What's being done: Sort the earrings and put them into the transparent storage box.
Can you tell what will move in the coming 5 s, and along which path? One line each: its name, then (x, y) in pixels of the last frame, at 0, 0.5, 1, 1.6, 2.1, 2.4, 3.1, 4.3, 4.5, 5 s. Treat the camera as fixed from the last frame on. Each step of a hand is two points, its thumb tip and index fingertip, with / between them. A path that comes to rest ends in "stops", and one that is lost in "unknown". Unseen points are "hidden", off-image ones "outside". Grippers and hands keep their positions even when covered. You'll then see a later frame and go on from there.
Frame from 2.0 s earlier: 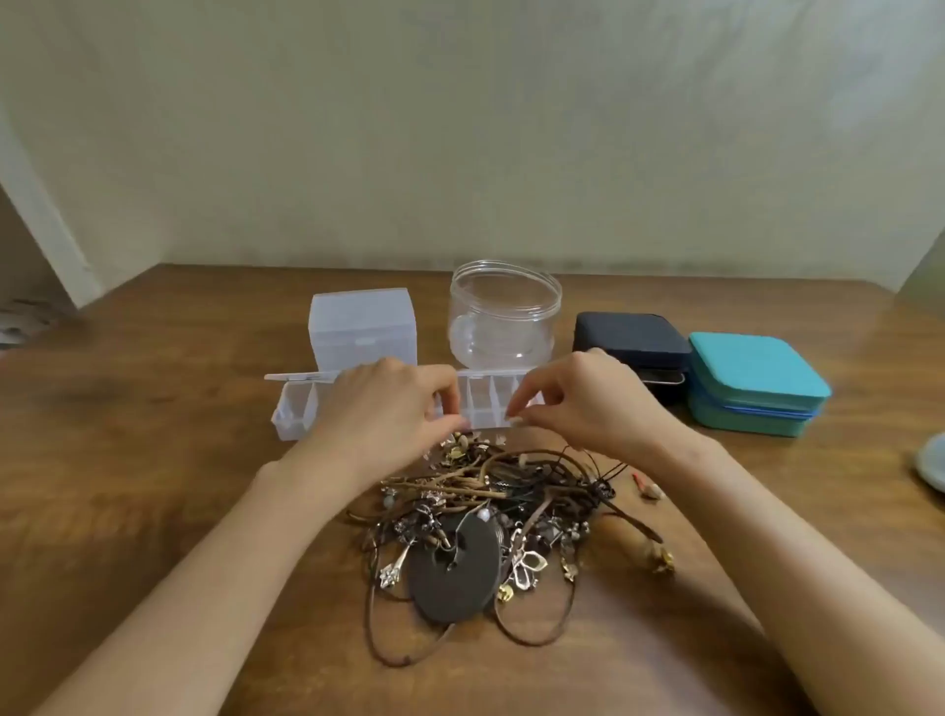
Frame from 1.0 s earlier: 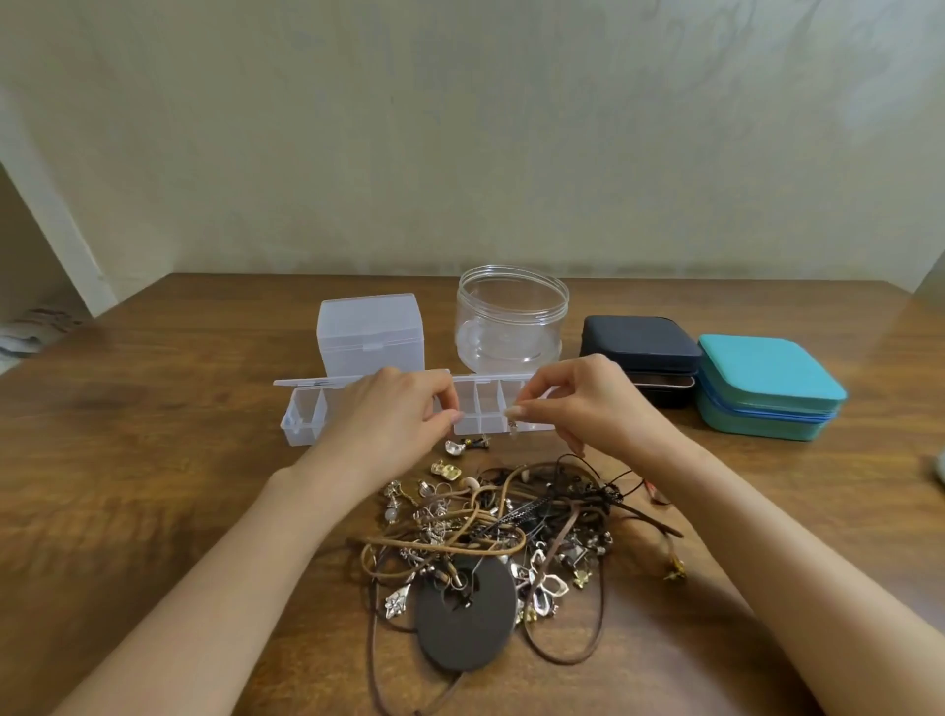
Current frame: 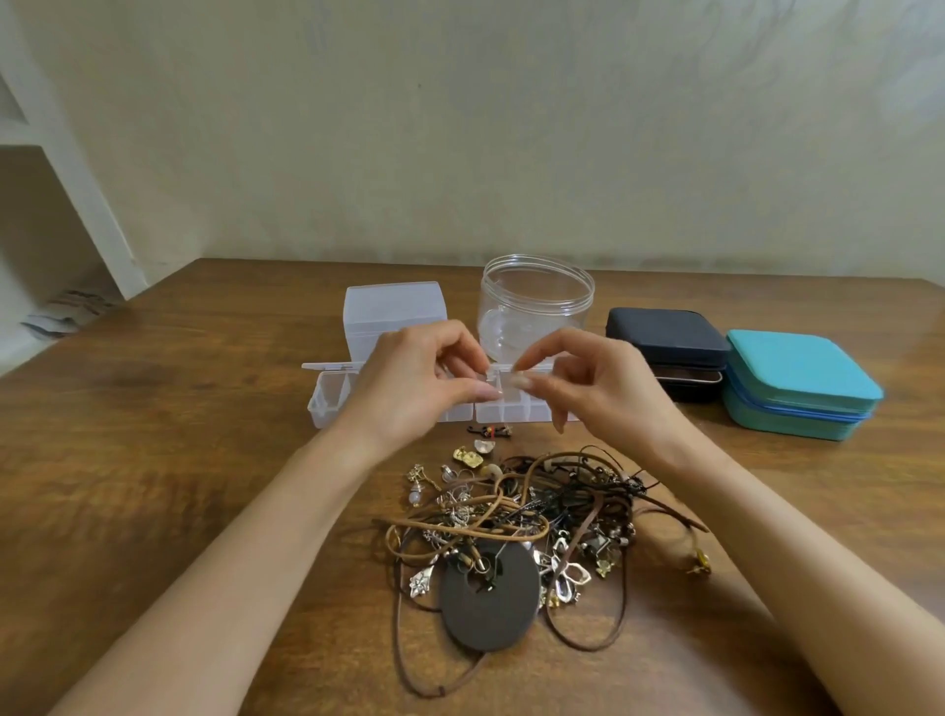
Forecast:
flat gold earring: (468, 458) (485, 436) (502, 414) (478, 461) stops
white earring with red post: (689, 487) (689, 487) (689, 487) (689, 487) (689, 487) (687, 480) (665, 468) stops
small gold flower earring: (700, 562) (700, 562) (700, 562) (700, 562) (700, 562) (700, 562) (728, 592) (542, 399) (542, 399) (553, 404)
left hand: (503, 394)/(494, 374) (444, 431)/(437, 426) (494, 432)/(491, 400) (466, 455)/(446, 428) (457, 454)/(435, 428) (475, 425)/(458, 416) (488, 415)/(490, 399) (413, 472)/(420, 455) (404, 513)/(423, 456) (439, 393)/(426, 403)
right hand: (516, 380)/(516, 374) (460, 446)/(459, 439) (500, 395)/(500, 400) (562, 428)/(561, 420) (651, 462)/(635, 446) (689, 487)/(674, 474) (690, 584)/(686, 563) (550, 410)/(545, 407) (555, 407)/(550, 405) (562, 406)/(559, 411)

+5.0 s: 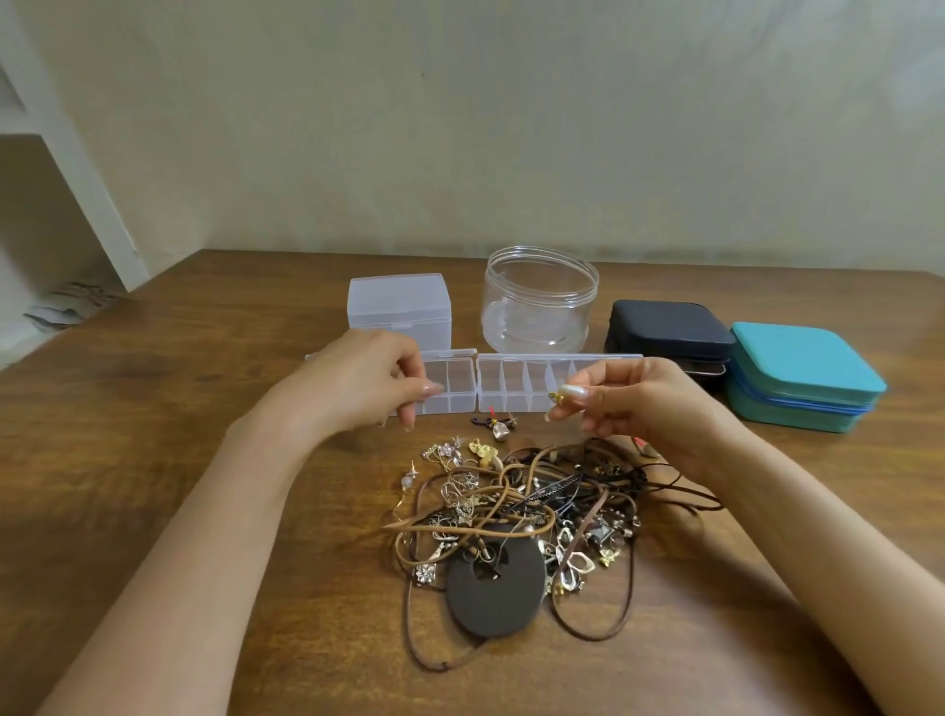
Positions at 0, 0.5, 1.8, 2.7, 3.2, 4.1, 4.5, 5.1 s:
tangle of cord necklaces and jewelry: (517, 524) (517, 524) (521, 560) (524, 546) (508, 566) (516, 547) stops
flat gold earring: (483, 452) (483, 452) (483, 452) (483, 452) (483, 452) (537, 391) (596, 370) (608, 368)
small gold flower earring: (558, 396) (554, 429) stops
left hand: (445, 385)/(432, 395) (482, 405)/(486, 406) (543, 541)/(578, 442) (523, 400)/(521, 388) (509, 470)/(538, 479) (484, 417)/(486, 405) (495, 410)/(493, 401) (602, 371)/(607, 363)
right hand: (568, 398)/(564, 403) (549, 402)/(549, 403) (634, 444)/(633, 428) (611, 454)/(601, 439) (577, 686)/(548, 623) (543, 392)/(554, 391) (602, 366)/(607, 362) (629, 353)/(626, 352)

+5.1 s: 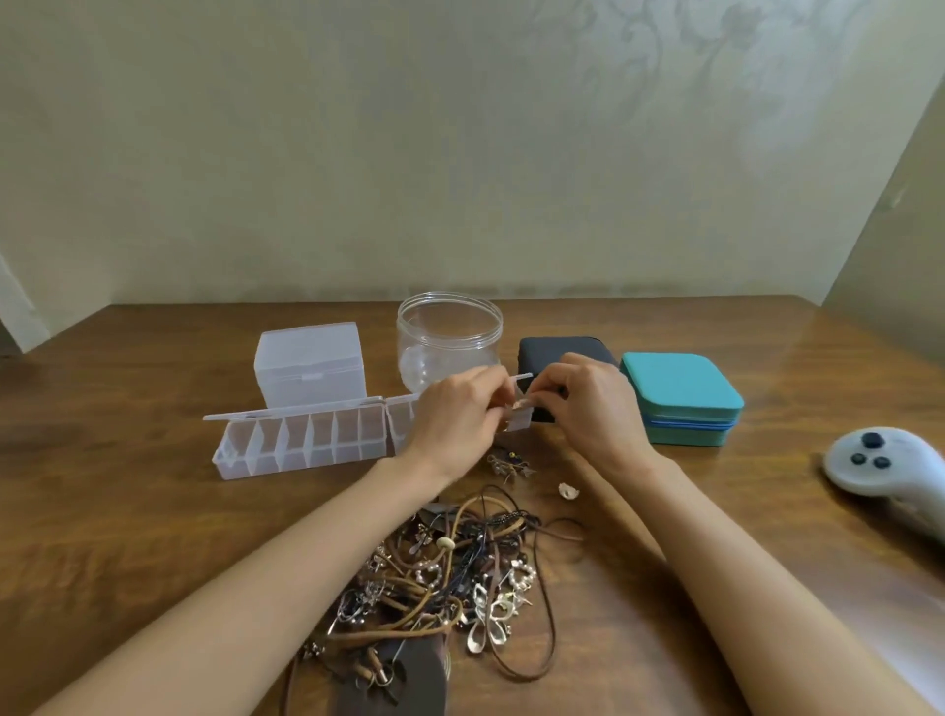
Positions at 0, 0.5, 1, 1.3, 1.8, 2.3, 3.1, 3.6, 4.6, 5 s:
flat gold earring: (517, 403) (500, 409) (511, 413) (504, 435) stops
left hand: (506, 408)/(509, 400) (501, 403)/(502, 394) (503, 379)/(513, 373) (508, 402)/(501, 384) (454, 418)/(452, 421) (455, 427)/(455, 386) (452, 416)/(459, 396) (457, 424)/(463, 410) (420, 386)/(421, 383) (368, 403)/(371, 397)
right hand: (531, 389)/(529, 388) (528, 392)/(506, 372) (526, 421)/(518, 350) (525, 419)/(508, 377) (511, 404)/(508, 383) (515, 406)/(506, 405) (502, 398)/(492, 397) (486, 405)/(482, 409) (510, 400)/(515, 398) (515, 412)/(519, 411)

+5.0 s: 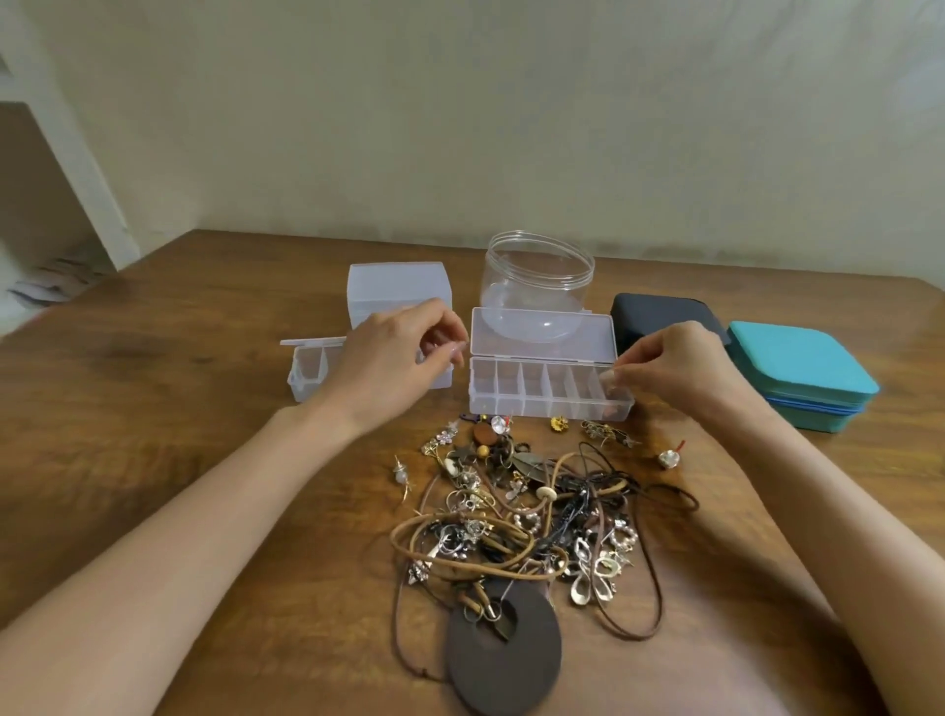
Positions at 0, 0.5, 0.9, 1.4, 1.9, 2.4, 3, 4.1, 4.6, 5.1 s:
white earring with red post: (669, 459) (669, 459) (667, 452) (643, 372) (590, 389) hidden hidden (593, 385) stops
white earring with red post: (501, 425) (548, 394) (584, 370) (592, 382) hidden hidden hidden hidden hidden (589, 393)
left hand: (464, 344)/(466, 339) (532, 430)/(520, 418) (597, 353)/(599, 348) (609, 362)/(607, 350) (507, 331)/(508, 332) (495, 393)/(486, 386) (471, 378)/(463, 372) (466, 434)/(476, 426) (496, 499)/(509, 463) (560, 413)/(551, 404)
right hand: (607, 371)/(611, 371) (658, 426)/(664, 412) (662, 448)/(667, 441) (648, 367)/(643, 341) (597, 379)/(586, 362) (574, 392)/(573, 389) (559, 416)/(557, 412) (523, 492)/(515, 465) (563, 485)/(548, 456) (646, 438)/(643, 419)

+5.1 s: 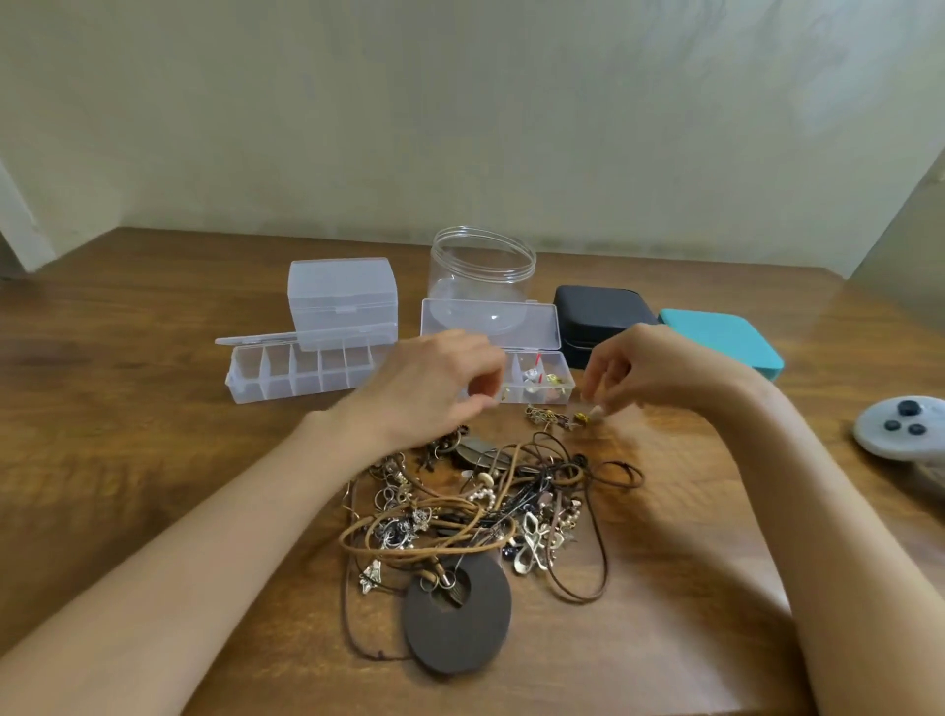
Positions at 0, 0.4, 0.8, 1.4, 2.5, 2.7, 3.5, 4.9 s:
small gold flower earring: hidden (525, 426) (521, 417) (515, 404) (516, 376) hidden hidden (503, 393)
small gold flower earring: (580, 419) (580, 419) (581, 415) (585, 420) (583, 417) (582, 416) (572, 382) (502, 367)
left hand: (504, 401)/(496, 392) (521, 386)/(518, 371) (539, 423)/(545, 402) (523, 404)/(528, 372) (514, 369)/(529, 360) (515, 373)/(529, 357) (499, 419)/(509, 382) (499, 370)/(492, 333)
right hand: (586, 420)/(583, 402) (576, 418)/(574, 406) (579, 415)/(580, 406) (581, 413)/(586, 403) (585, 408)/(587, 404) (582, 409)/(586, 404) (569, 375)/(572, 376) (522, 354)/(514, 339)

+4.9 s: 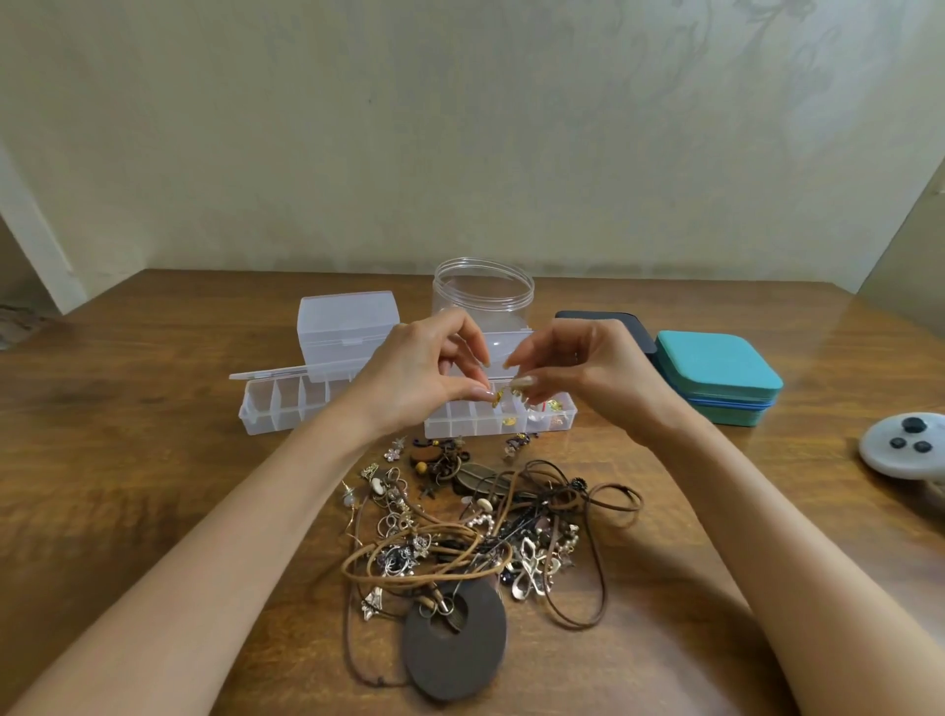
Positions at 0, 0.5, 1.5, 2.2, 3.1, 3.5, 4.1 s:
small gold flower earring: (499, 394) (514, 389) (507, 358) (496, 402) stops
dark metal earring: (515, 444) (515, 444) (515, 444) (515, 444) (515, 444) (512, 445) (504, 373)
dark metal earring: (440, 438) (440, 438) (440, 438) (440, 438) (440, 438) (450, 440) (450, 413)
left hand: (496, 397)/(488, 362) (514, 392)/(505, 356) (513, 373)/(513, 356) (520, 381)/(525, 351) (453, 417)/(437, 400) (460, 440)/(452, 424) (452, 409)/(442, 409)
right hand: (518, 381)/(509, 367) (519, 377)/(513, 361) (523, 374)/(525, 361) (556, 350)/(555, 342) (544, 427)/(536, 423) (511, 450)/(495, 443) (514, 353)/(502, 338)

